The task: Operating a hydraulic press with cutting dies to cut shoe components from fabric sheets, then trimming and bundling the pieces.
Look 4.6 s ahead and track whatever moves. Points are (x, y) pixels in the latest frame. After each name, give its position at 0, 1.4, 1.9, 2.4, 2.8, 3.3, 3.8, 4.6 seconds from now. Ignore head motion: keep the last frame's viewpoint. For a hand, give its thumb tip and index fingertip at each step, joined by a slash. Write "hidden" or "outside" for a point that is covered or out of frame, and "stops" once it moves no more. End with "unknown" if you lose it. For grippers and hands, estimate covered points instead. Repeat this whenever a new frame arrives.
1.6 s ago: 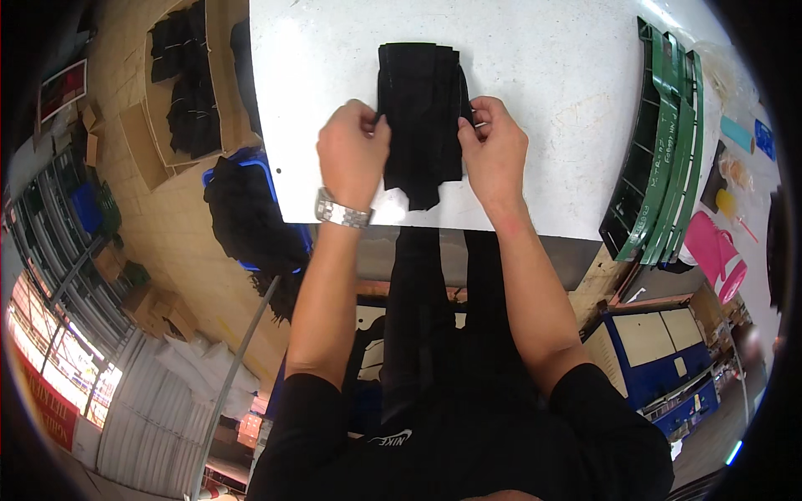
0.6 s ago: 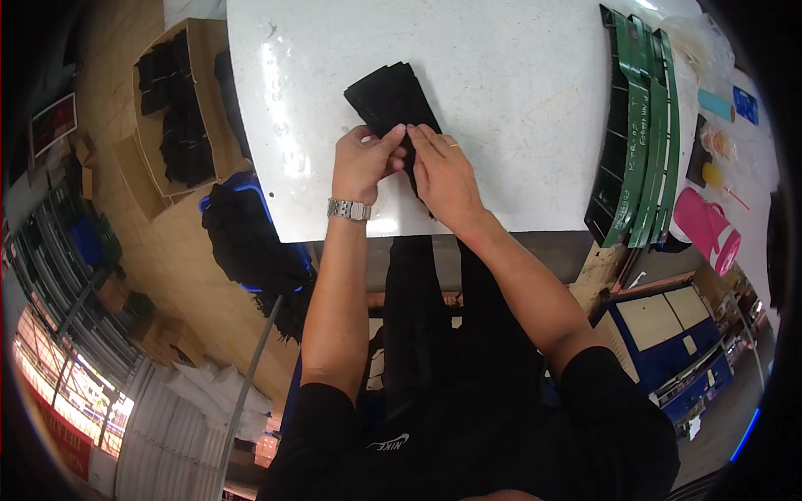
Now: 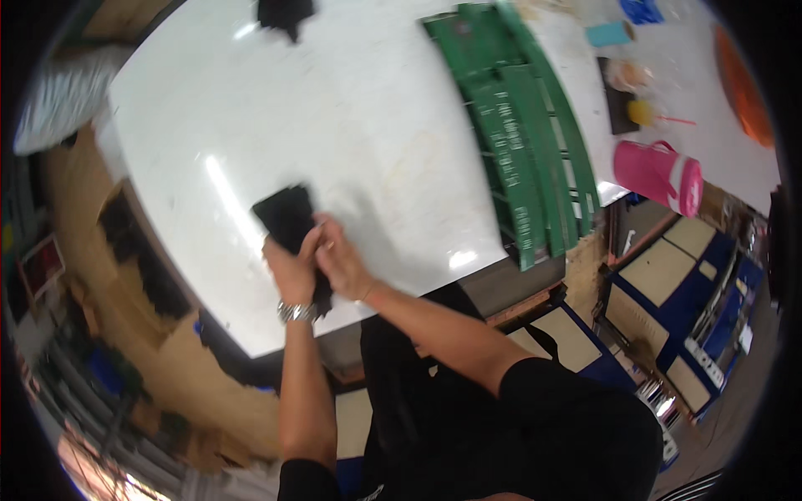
stack of black fabric pieces: (296, 238) (304, 245) (433, 255) (389, 346) (276, 385) (239, 373) (287, 311) (207, 14)
thin rubber band: hidden (522, 23) (511, 76) (456, 251) (348, 273) (321, 253) (301, 238) outside
left hand: (320, 227)/(285, 227) (312, 243)/(292, 235) (466, 279)/(438, 210) (451, 474)/(424, 397) outside/(261, 473) (252, 436)/(201, 380) (273, 389)/(240, 308) (305, 402)/(299, 380)
right hand: (318, 249)/(320, 212) (542, 24)/(539, 20) (506, 224)/(489, 184) (550, 460)/(597, 438) outside outside (291, 366)/(280, 329) (388, 212)/(397, 200)

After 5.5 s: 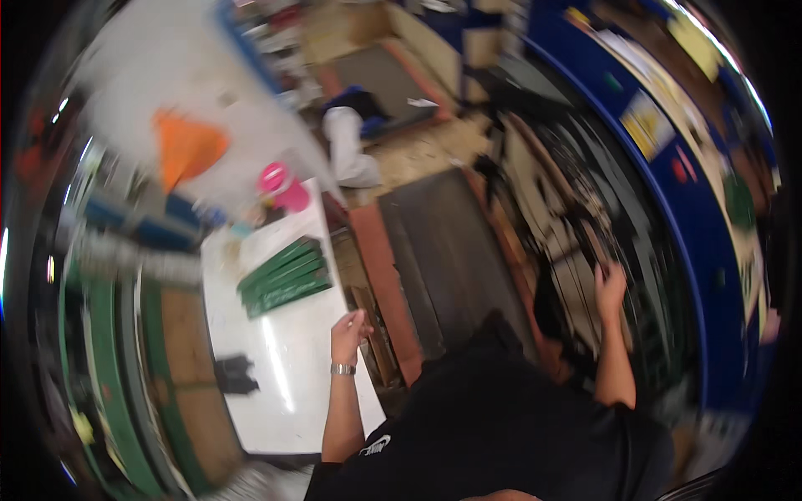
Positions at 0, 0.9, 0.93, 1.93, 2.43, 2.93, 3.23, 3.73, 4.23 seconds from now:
long green cutting die: hidden (661, 302) (661, 302) (633, 218) (578, 157) (581, 160) (581, 166) (507, 156) (352, 199)
long green cutting die: hidden (629, 329) (629, 329) (637, 316) (625, 202) (584, 172) (589, 176) (515, 149) (352, 187)
left hand: (358, 313)/(363, 314) (584, 235)/(585, 230) (590, 235)/(590, 230) (590, 192)/(599, 192) (573, 170)/(569, 171) (583, 166)/(582, 172) (590, 173)/(589, 172) (528, 165)/(524, 162) (369, 251)/(375, 254)
right hand: (597, 266)/(602, 263) (589, 302)/(597, 307) (589, 304)/(597, 309) (640, 339)/(641, 331) (629, 194)/(628, 200) (588, 154)/(583, 159) (592, 157)/(585, 163) (504, 146)/(501, 145) (350, 193)/(346, 194)

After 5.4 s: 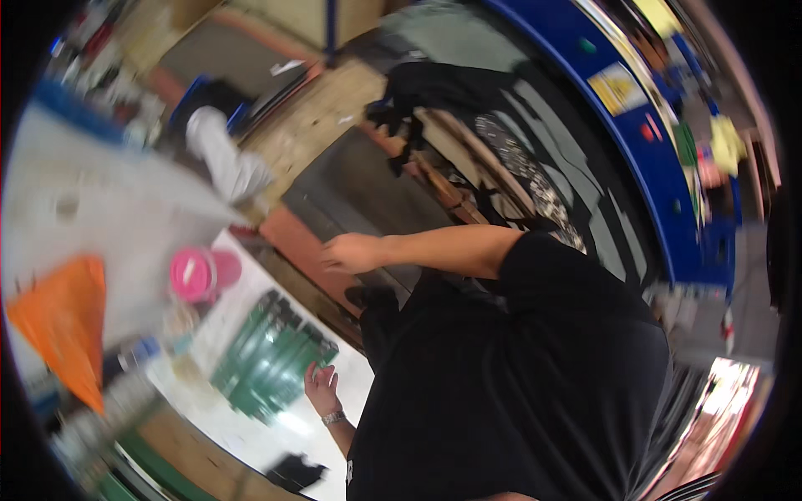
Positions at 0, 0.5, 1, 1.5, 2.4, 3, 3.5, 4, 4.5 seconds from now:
green-handled scissors: (695, 203) (695, 203) (695, 203) (703, 208) (553, 108) (554, 134) (628, 234) (631, 216) (620, 206)
black fabric sheet with cutouts: (551, 163) (551, 163) (551, 163) (551, 163) (593, 131) (595, 194) (565, 230) (551, 238) (557, 243)
left hand: (318, 368)/(313, 361) (391, 183)/(386, 176) (506, 212)/(497, 200) (522, 176)/(511, 172) (490, 87)/(481, 85) (452, 84)/(449, 84) (419, 101)/(414, 101) (380, 131)/(368, 125) (357, 178)/(339, 162)
right hand: (334, 271)/(327, 263) (618, 276)/(619, 276) (697, 224)/(696, 226) (700, 218)/(700, 223) (557, 105)/(548, 133) (551, 138)/(548, 160) (625, 243)/(628, 255) (631, 220)/(629, 231) (621, 213)/(620, 221)

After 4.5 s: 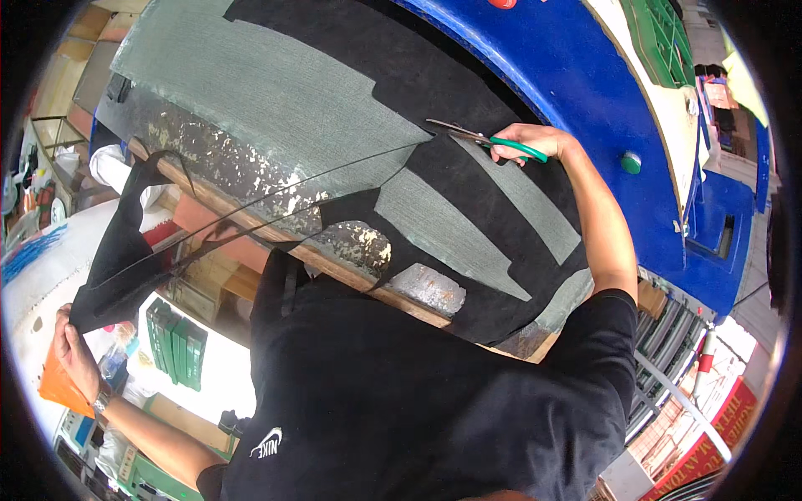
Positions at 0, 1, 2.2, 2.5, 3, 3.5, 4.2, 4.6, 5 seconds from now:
green-handled scissors: (489, 140) (465, 183) (577, 287) (571, 287) (572, 276) (654, 262) (692, 191) stops
black fabric sheet with cutouts: (388, 207) (381, 214) (470, 268) (466, 277) (465, 270) (463, 282) (329, 217) (357, 192) (261, 165)
left hand: (68, 327)/(67, 312) (107, 265)/(111, 249) (483, 298)/(489, 277) (484, 297)/(496, 283) (489, 306)/(495, 291) (448, 330)/(443, 325) (272, 211)/(258, 188) (333, 212)/(333, 201) (178, 272)/(150, 256)
right hand: (491, 153)/(502, 163) (454, 215)/(471, 205) (573, 291)/(565, 301) (562, 288)/(571, 300) (562, 278)/(571, 292) (641, 280)/(649, 263) (435, 281)/(442, 262) (376, 270)/(388, 250) (244, 270)/(224, 211)

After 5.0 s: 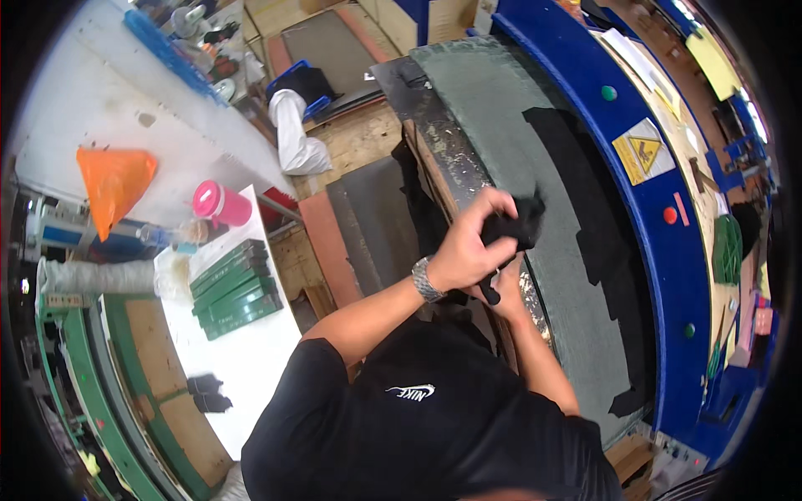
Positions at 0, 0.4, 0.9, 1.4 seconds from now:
black fabric sheet with cutouts: (511, 228) (453, 238) (404, 198) (322, 133)
left hand: (506, 239)/(507, 212) (430, 235)/(433, 207) (378, 210)/(369, 185) (317, 114)/(307, 105)
right hand: (460, 282)/(492, 234) (465, 232)/(470, 206) (409, 239)/(376, 195) (347, 176)/(333, 158)

